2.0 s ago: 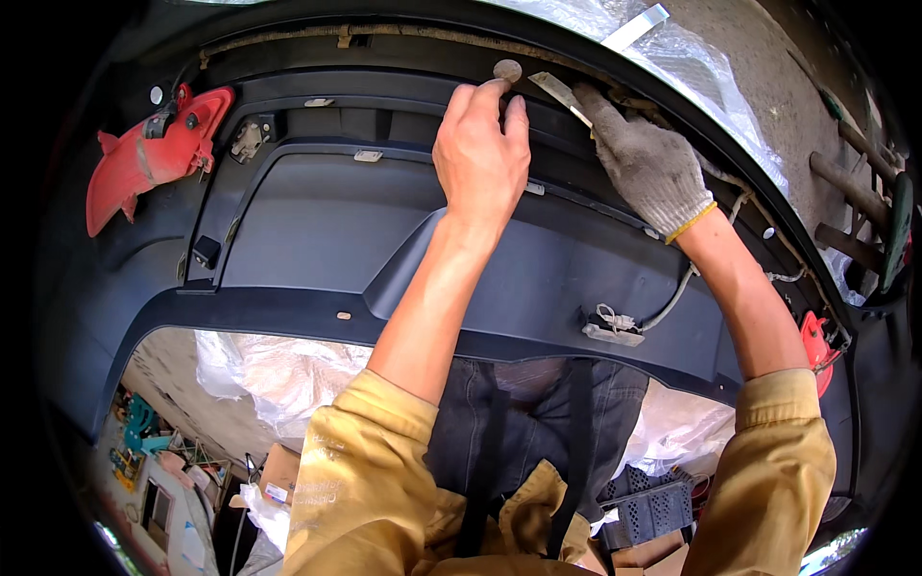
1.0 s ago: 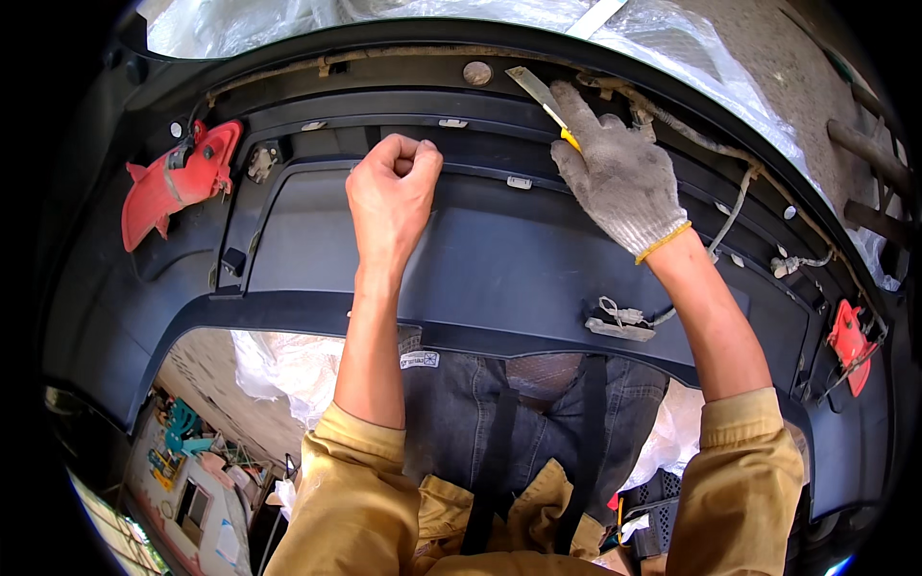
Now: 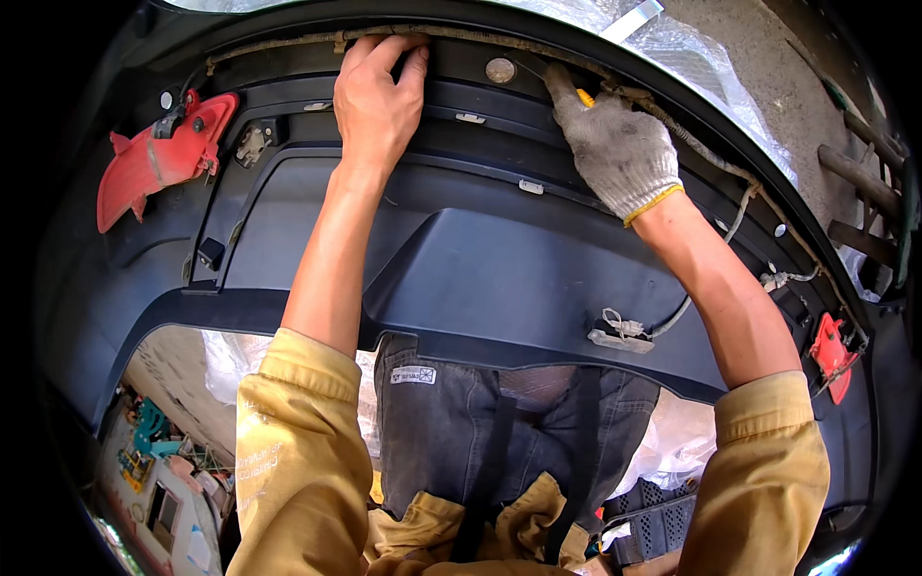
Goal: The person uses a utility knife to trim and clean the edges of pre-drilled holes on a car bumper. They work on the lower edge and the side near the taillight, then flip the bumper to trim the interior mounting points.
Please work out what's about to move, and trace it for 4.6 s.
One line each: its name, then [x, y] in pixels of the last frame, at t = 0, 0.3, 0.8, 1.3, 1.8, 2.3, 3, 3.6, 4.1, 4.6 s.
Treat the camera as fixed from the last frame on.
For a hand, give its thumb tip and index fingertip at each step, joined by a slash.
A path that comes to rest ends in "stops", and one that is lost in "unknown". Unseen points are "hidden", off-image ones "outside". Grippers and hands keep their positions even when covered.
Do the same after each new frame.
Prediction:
yellow utility knife: [566, 88] [567, 87] [562, 89] [555, 91] [479, 112] [569, 109] [574, 92] [578, 89] [564, 82] [560, 86]
left hand: [424, 50]/[419, 38] [399, 32]/[394, 6] [438, 10]/[385, 13] [441, 11]/[387, 15] [442, 8]/[387, 16] [437, 1]/[378, 19] outside/[389, 14] [437, 1]/[391, 13] stops
right hand: [589, 119]/[558, 71] [577, 119]/[554, 74] [590, 120]/[555, 73] [566, 116]/[549, 76] [516, 127]/[482, 79] [601, 151]/[597, 99] [582, 115]/[611, 113] [579, 115]/[617, 121] [569, 105]/[608, 113] [564, 108]/[600, 117]

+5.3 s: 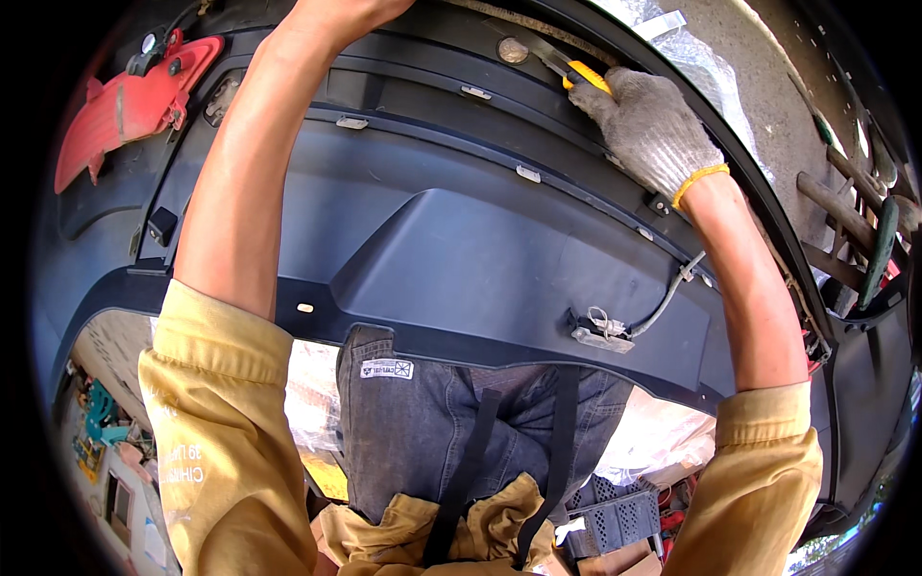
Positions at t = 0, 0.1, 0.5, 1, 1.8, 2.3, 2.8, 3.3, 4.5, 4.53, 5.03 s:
yellow utility knife: [573, 73] [562, 72] [563, 69] [564, 75] [572, 88] [585, 113] [595, 147] [599, 100] [579, 94] [579, 95] [565, 90]
left hand: outside outside outside [455, 46]/[484, 30] [493, 52]/[495, 35] [528, 71]/[508, 41] [381, 133]/[373, 127] [299, 398]/[295, 378] outside stops
right hand: [576, 88]/[609, 106] [568, 88]/[602, 102] [571, 89]/[604, 97] [573, 99]/[607, 97] [579, 117]/[611, 115] [592, 149]/[627, 144] [601, 182]/[624, 161] [613, 136]/[610, 87] [604, 129]/[585, 80] [604, 128]/[584, 81] [594, 115]/[575, 75]

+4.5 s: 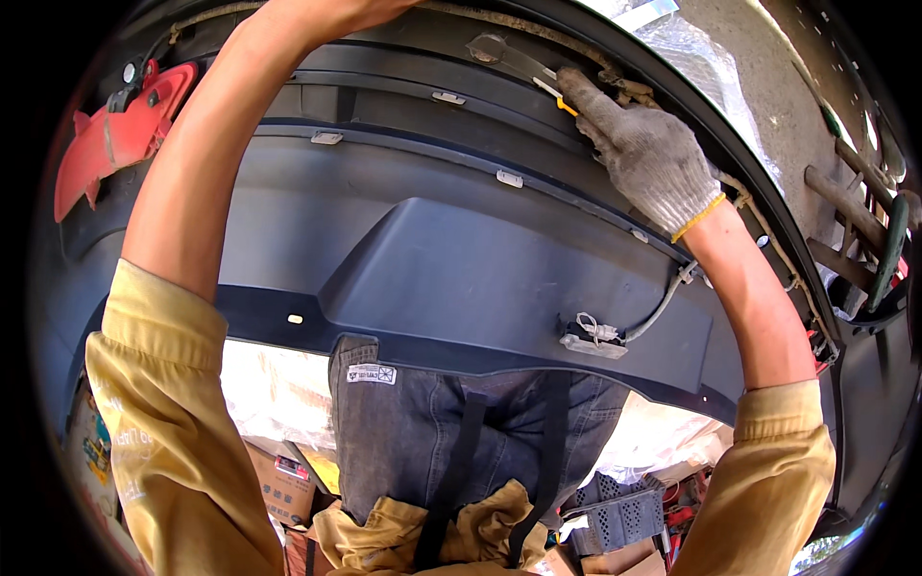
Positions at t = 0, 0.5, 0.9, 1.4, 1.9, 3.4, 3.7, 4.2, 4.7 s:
yellow utility knife: [558, 91] [541, 87] [536, 81] [553, 88] [564, 92] [623, 141] [578, 110] [565, 83] [562, 93]
left hand: outside outside outside outside outside [492, 54]/[471, 52] [375, 200]/[342, 221] [366, 251]/[354, 237] [443, 50]/[484, 34]
right hand: [587, 124]/[562, 76] [573, 112]/[552, 70] [579, 107]/[551, 67] [608, 122]/[566, 71] [612, 124]/[577, 76] [636, 178]/[641, 123] [595, 147]/[591, 90] [591, 119]/[572, 72] [596, 127]/[574, 79]

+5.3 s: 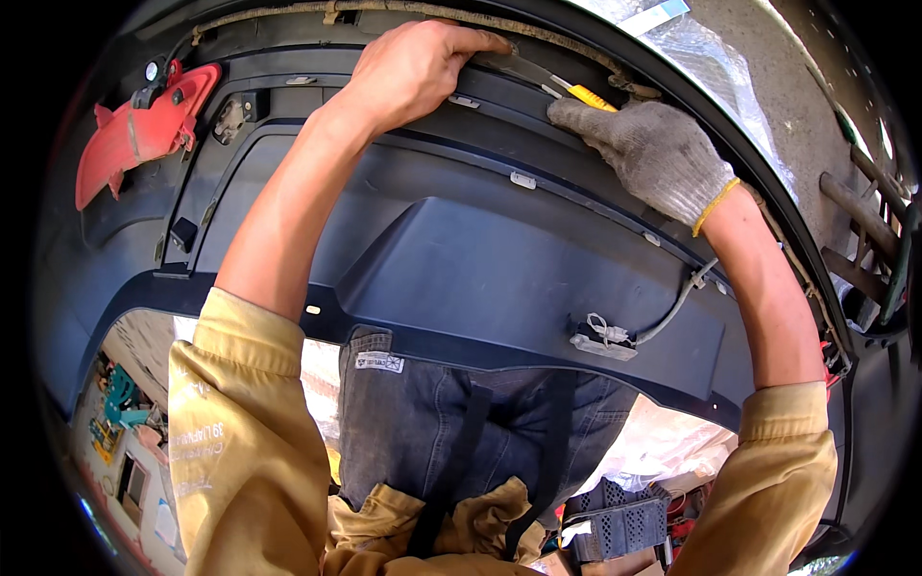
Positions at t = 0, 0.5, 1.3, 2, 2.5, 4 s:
yellow utility knife: [572, 94] [578, 94] [631, 164] [587, 107] [569, 85] [634, 161]
left hand: [458, 49]/[497, 41] [461, 47]/[491, 37] [517, 57]/[496, 54] [383, 176]/[372, 186] [290, 328]/[286, 326] [506, 65]/[499, 55]
right hand: [596, 131]/[565, 104] [599, 126]/[585, 76] [632, 205]/[651, 153] [598, 145]/[597, 90] [586, 117]/[572, 65] [641, 197]/[648, 141]

